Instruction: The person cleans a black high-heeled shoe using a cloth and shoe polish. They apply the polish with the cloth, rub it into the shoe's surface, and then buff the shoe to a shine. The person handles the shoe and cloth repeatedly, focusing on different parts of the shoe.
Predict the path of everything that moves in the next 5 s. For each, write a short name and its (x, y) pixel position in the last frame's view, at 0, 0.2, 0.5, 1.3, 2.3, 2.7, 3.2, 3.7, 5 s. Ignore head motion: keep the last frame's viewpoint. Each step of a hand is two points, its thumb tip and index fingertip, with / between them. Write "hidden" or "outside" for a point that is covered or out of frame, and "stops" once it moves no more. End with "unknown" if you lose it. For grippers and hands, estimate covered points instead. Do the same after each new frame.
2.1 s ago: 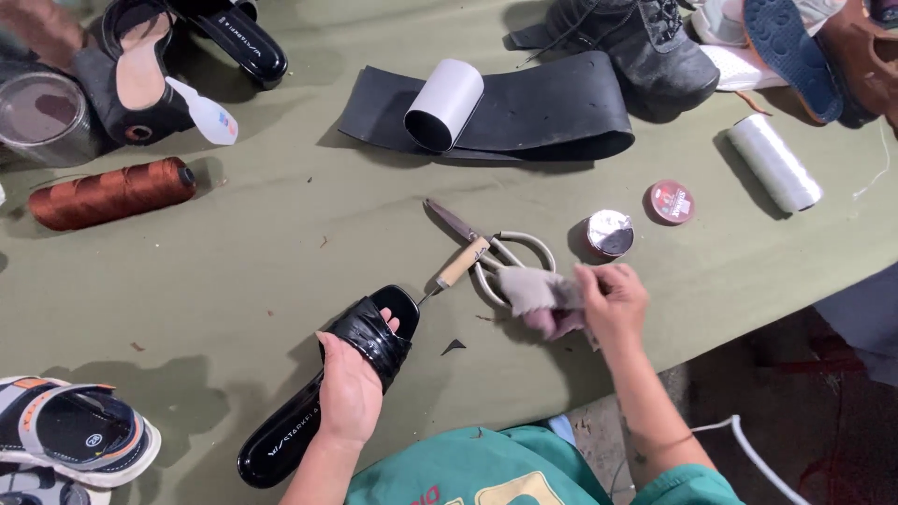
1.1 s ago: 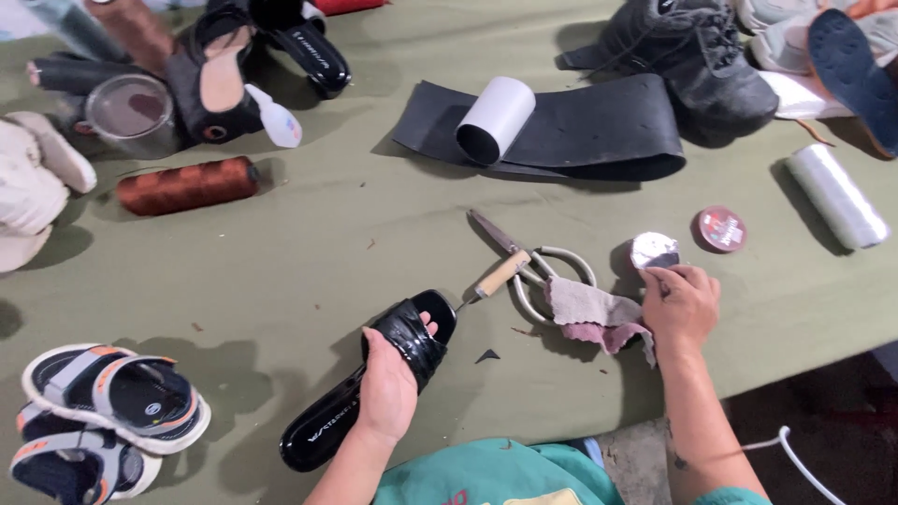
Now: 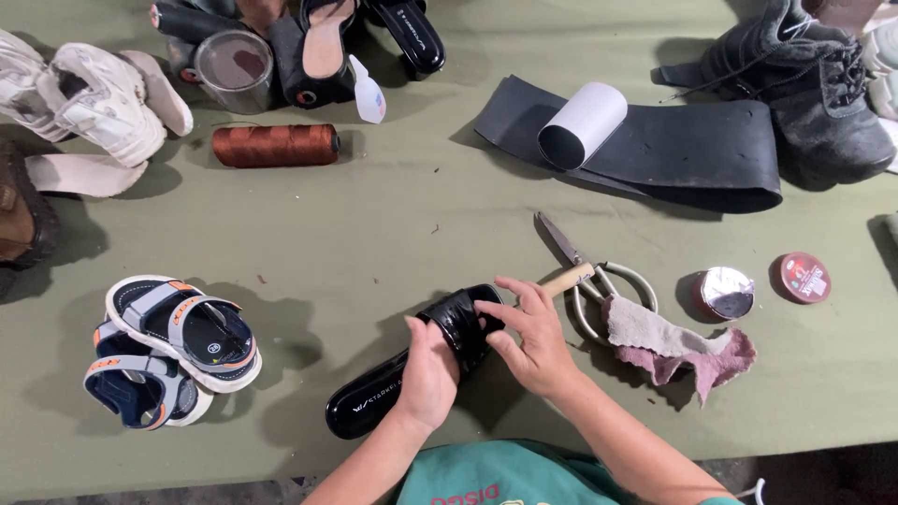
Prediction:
black glossy high-heeled mule: (414, 362) (402, 342) (405, 345) (417, 360) (419, 367) (415, 355) (411, 354) (404, 341) (407, 341)
left hand: (406, 315)/(477, 299) (374, 307)/(433, 285) (389, 314)/(425, 297) (491, 366)/(480, 345) (485, 359)/(490, 341) (408, 329)/(478, 303) (397, 316)/(474, 301) (397, 283)/(460, 282) (402, 286)/(465, 283)
right hand: (492, 335)/(477, 305) (473, 352)/(471, 300) (463, 353)/(468, 285) (471, 378)/(450, 297) (462, 386)/(459, 310) (572, 365)/(509, 303) (585, 329)/(487, 319) (437, 381)/(450, 301) (608, 320)/(529, 326)

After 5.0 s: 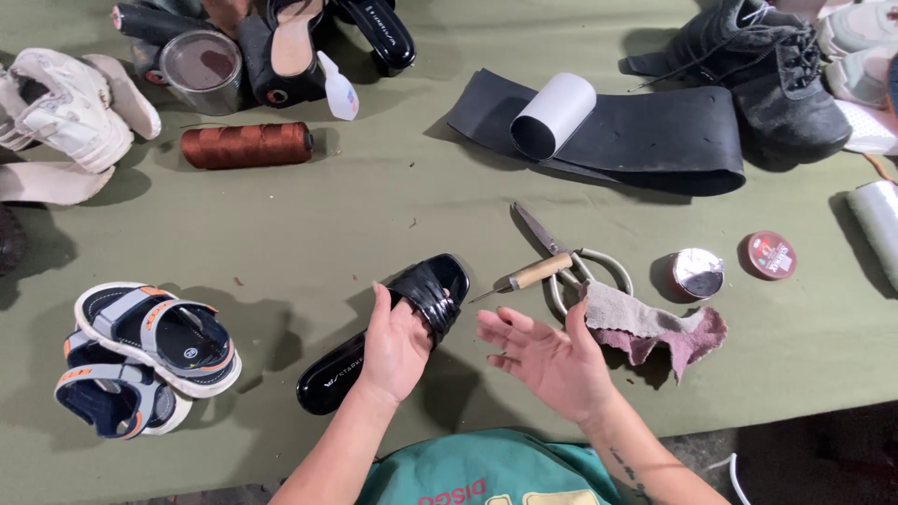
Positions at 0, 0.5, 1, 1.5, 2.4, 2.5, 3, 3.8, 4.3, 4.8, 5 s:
pink and grey cloth: (650, 327) (659, 326) (651, 327) (651, 327) (651, 327) (651, 327) (651, 327) (616, 317) (473, 354) (517, 364) (532, 380)
left hand: (377, 280)/(440, 275) (400, 317)/(403, 302) (401, 287)/(409, 304) (411, 262)/(409, 290) (408, 284)/(430, 285) (400, 287)/(420, 281) (369, 277)/(434, 275) (404, 290)/(425, 282) (479, 365)/(482, 374) (463, 343)/(484, 340) (426, 323)/(438, 320)
right hand: (577, 303)/(502, 312) (583, 332)/(595, 286) (432, 327)/(429, 271) (450, 354)/(446, 281) (552, 285)/(482, 290) (485, 321)/(471, 311) (448, 300)/(440, 292) (606, 328)/(603, 310) (499, 361)/(493, 362) (597, 348)/(538, 334) (589, 341)/(565, 370)

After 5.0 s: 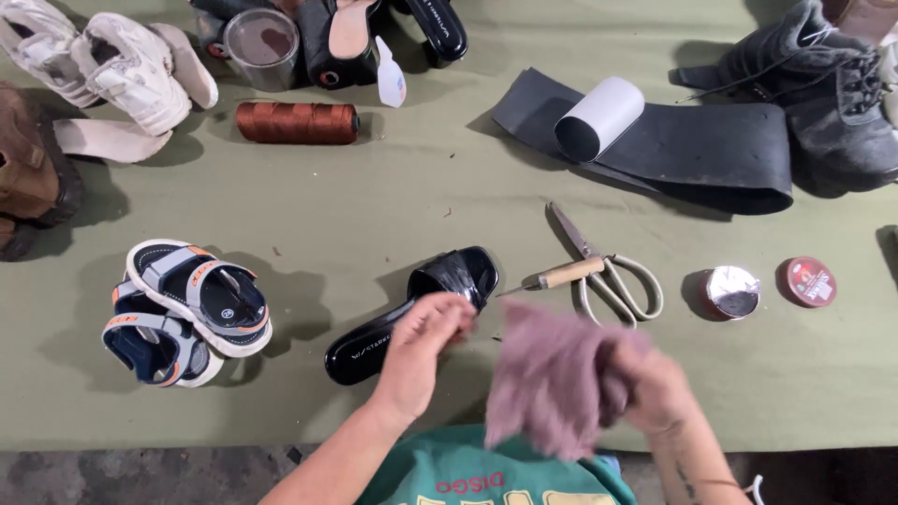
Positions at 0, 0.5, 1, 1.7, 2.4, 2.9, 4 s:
black glossy high-heeled mule: (408, 316) (399, 322) (397, 325) (395, 325) (395, 328) (400, 323) (402, 325)
pink and grey cloth: (556, 379) (480, 300) (477, 294) (440, 243) (472, 286) (487, 270) (446, 257)
wooden-handled awl: (565, 274) (565, 274) (565, 274) (565, 274) (565, 274) (565, 274) (560, 246)
left hand: (457, 311)/(468, 309) (410, 264)/(459, 252) (411, 274)/(472, 263) (387, 282)/(452, 260) (390, 274)/(456, 260) (397, 267)/(452, 256) (430, 350)/(397, 321)
right hand: (617, 346)/(589, 373) (441, 349)/(438, 307) (443, 350)/(441, 299) (413, 275)/(412, 278) (441, 321)/(429, 279) (450, 306)/(460, 256) (419, 292)/(416, 250)

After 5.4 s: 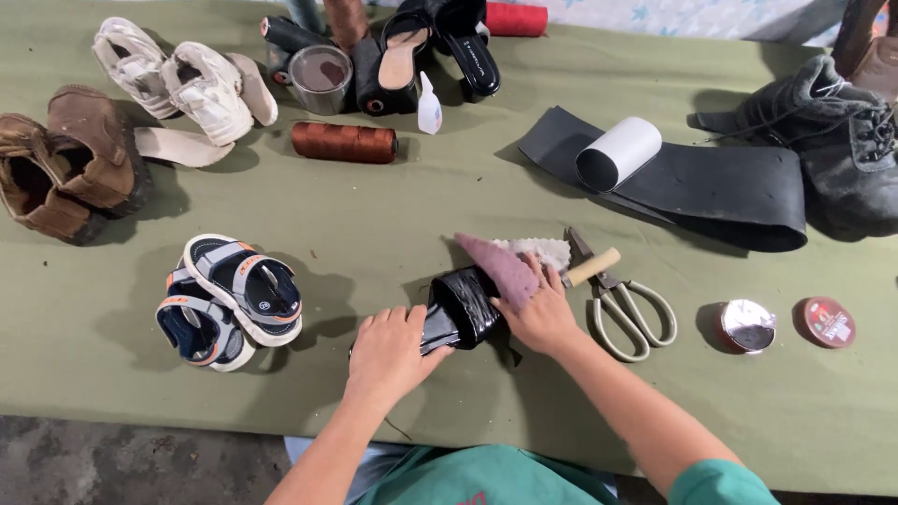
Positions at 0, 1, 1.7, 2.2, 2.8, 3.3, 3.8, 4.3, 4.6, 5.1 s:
black glossy high-heeled mule: (438, 320) (435, 322) (436, 317) (422, 290) (420, 304) (414, 304) (418, 299) (416, 302) (422, 289) (421, 285)
pink and grey cloth: (512, 267) (444, 257) (546, 240) (549, 243) (442, 235) (423, 249) (429, 255) (425, 252) (430, 218) (430, 208)
wooden-handled awl: (589, 269) hidden (565, 330) stops
left hand: (441, 354)/(417, 317) (444, 347)/(416, 313) (433, 329)/(422, 321) (411, 327)/(398, 316) (403, 335)/(408, 304) (413, 328)/(409, 300) (405, 336)/(414, 323) (420, 324)/(409, 314) (422, 320)/(406, 297) (421, 320)/(405, 293)
right hand: (489, 301)/(502, 275) (429, 277)/(450, 280) (586, 219)/(549, 209) (591, 232)/(560, 218) (443, 261)/(428, 228) (432, 271)/(416, 233) (433, 289)/(406, 259) (442, 274)/(410, 246) (437, 211)/(430, 211) (434, 221)/(451, 180)

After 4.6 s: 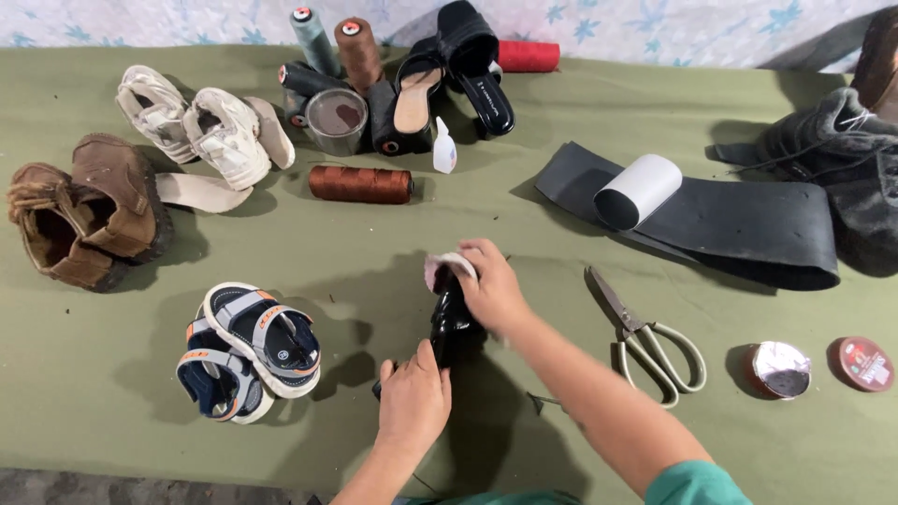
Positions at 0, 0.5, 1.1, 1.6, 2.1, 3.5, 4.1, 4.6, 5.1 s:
black glossy high-heeled mule: (442, 339) (442, 335) (439, 347) (457, 344) (465, 344) (452, 347) stops
pink and grey cloth: (450, 269) (451, 260) (538, 303) (464, 314) (471, 319) (438, 349) (433, 340) (419, 389) (436, 357)
left hand: (442, 372)/(427, 348) (442, 372)/(425, 344) (442, 361)/(441, 366) (464, 400)/(451, 386) (480, 403)/(456, 372) (453, 420)/(431, 378) (438, 415)/(425, 367) (420, 412)/(426, 374) (414, 423)/(420, 375)
right hand: (458, 263)/(450, 262) (455, 274)/(471, 230) (567, 301)/(555, 278) (414, 337)/(460, 352) (435, 339)/(471, 360) (431, 366)/(431, 353) (436, 345)/(438, 345) (448, 446)/(426, 393) (457, 373)/(444, 348)

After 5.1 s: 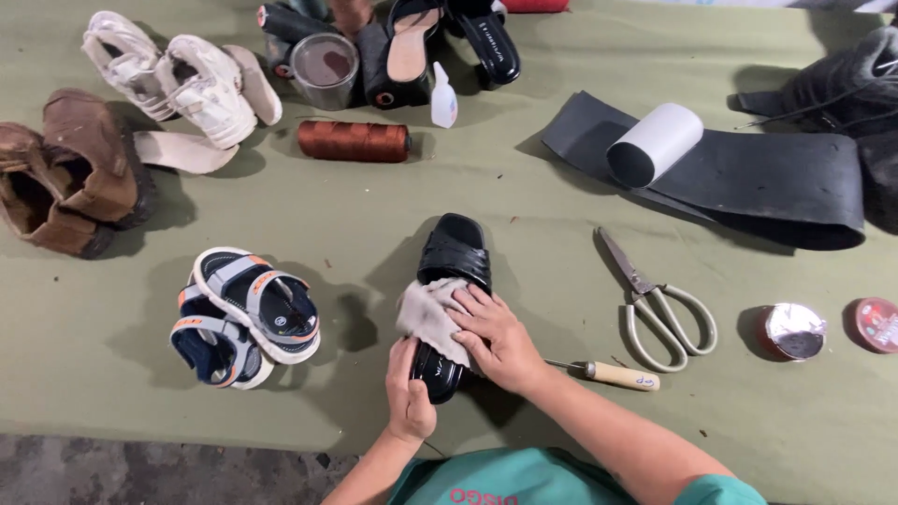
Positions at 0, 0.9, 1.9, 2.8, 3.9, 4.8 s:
black glossy high-heeled mule: (448, 309) (449, 311) (440, 297) (428, 305) (406, 332) (428, 307)
pink and grey cloth: (436, 317) (433, 361) (418, 361) (518, 259) (430, 282) (439, 271)
left hand: (415, 383)/(421, 336) (421, 392)/(427, 337) (452, 374)/(442, 349) (404, 366)/(422, 342) (404, 364)/(424, 351) (404, 352)/(432, 343)
right hand: (459, 333)/(445, 308) (454, 378)/(446, 359) (432, 417)/(419, 393) (521, 248)/(511, 219) (437, 286)/(442, 248) (449, 257)/(448, 277)

